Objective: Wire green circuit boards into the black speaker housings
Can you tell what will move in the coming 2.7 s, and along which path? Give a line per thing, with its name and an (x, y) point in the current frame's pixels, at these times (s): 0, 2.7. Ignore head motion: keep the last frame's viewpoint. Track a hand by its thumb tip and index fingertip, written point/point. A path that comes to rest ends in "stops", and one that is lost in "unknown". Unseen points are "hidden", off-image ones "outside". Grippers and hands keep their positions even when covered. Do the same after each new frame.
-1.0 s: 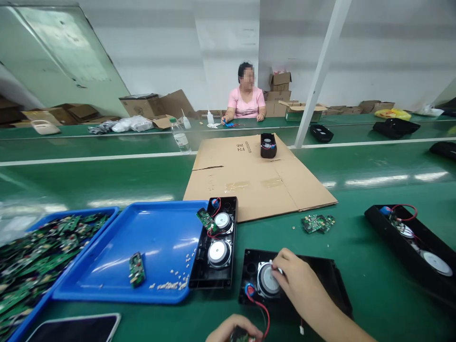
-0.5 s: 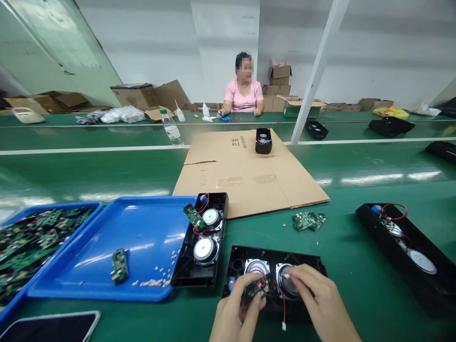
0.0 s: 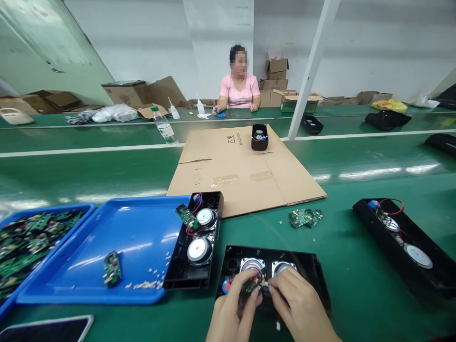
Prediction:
right hand: (272, 283)/(267, 292) (271, 274)/(266, 281)

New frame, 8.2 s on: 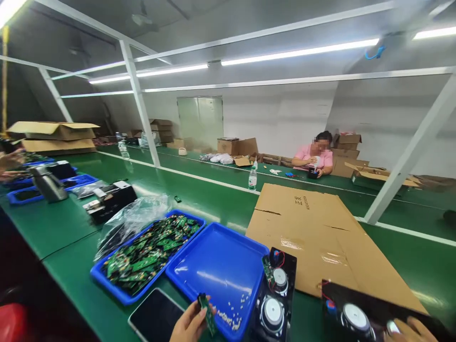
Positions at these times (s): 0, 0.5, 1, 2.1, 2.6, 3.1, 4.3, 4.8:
green circuit board: (207, 314) (227, 314) (251, 314) outside outside outside outside outside

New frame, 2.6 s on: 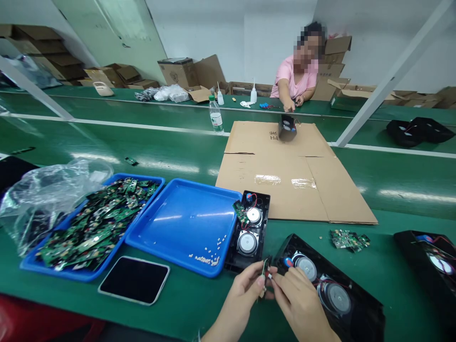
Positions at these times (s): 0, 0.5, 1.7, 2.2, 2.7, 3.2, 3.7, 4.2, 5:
green circuit board: (266, 276) (271, 272) (271, 284) (303, 271) (307, 266) (310, 272) (308, 269) (301, 258) (308, 267)
left hand: (267, 276)/(273, 263) (272, 282)/(276, 266) (275, 293)/(275, 276) (316, 274)/(299, 263) (320, 274)/(307, 261) (308, 273)/(315, 267) (319, 274)/(320, 268) (307, 262)/(307, 255) (317, 269)/(305, 261)
right hand: (276, 280)/(270, 283) (279, 280)/(273, 286) (344, 284)/(332, 286) (344, 277)/(336, 272) (326, 276)/(317, 279) (323, 273)/(316, 280) (321, 274)/(316, 275) (303, 284)/(292, 277) (330, 285)/(315, 283)

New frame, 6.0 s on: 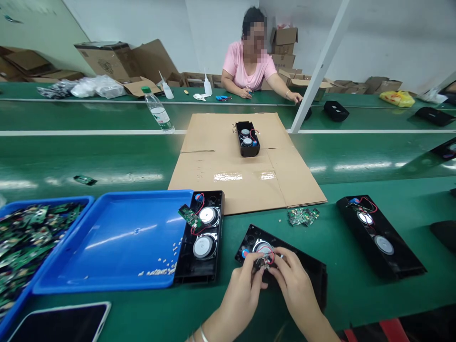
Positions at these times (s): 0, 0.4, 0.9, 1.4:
left hand: (262, 267)/(266, 259) (262, 265)/(266, 258) (264, 258)/(260, 254) (264, 260)/(263, 250)
right hand: (276, 264)/(270, 255) (274, 260)/(266, 256) (276, 259)/(271, 256) (276, 264)/(271, 270)

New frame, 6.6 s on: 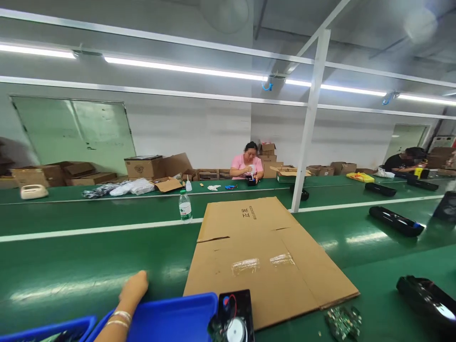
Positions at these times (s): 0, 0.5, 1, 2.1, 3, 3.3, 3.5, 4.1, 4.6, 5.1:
green circuit board: hidden (166, 330) outside outside outside outside outside outside outside outside
left hand: (162, 263)/(149, 278) (171, 323)/(154, 334) outside outside outside outside outside outside outside outside

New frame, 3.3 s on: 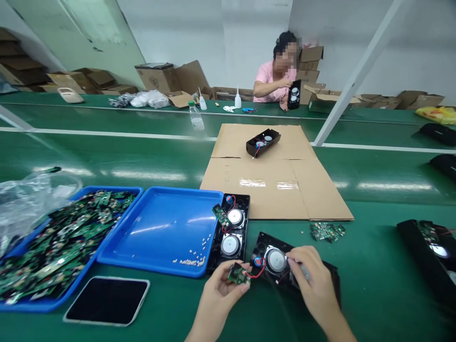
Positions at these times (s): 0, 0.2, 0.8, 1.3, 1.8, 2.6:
green circuit board: (239, 275) (244, 283) (260, 282) (268, 259) (274, 263) (276, 267)
left hand: (252, 284)/(243, 266) (251, 284)/(246, 270) (271, 285)/(262, 273) (283, 260)/(270, 258) (282, 264)/(273, 265) (280, 266)/(281, 269)
right hand: (289, 263)/(284, 262) (304, 259)/(299, 262) (302, 265)/(299, 271) (289, 258)/(290, 259) (289, 266)/(287, 268) (285, 264)/(282, 262)

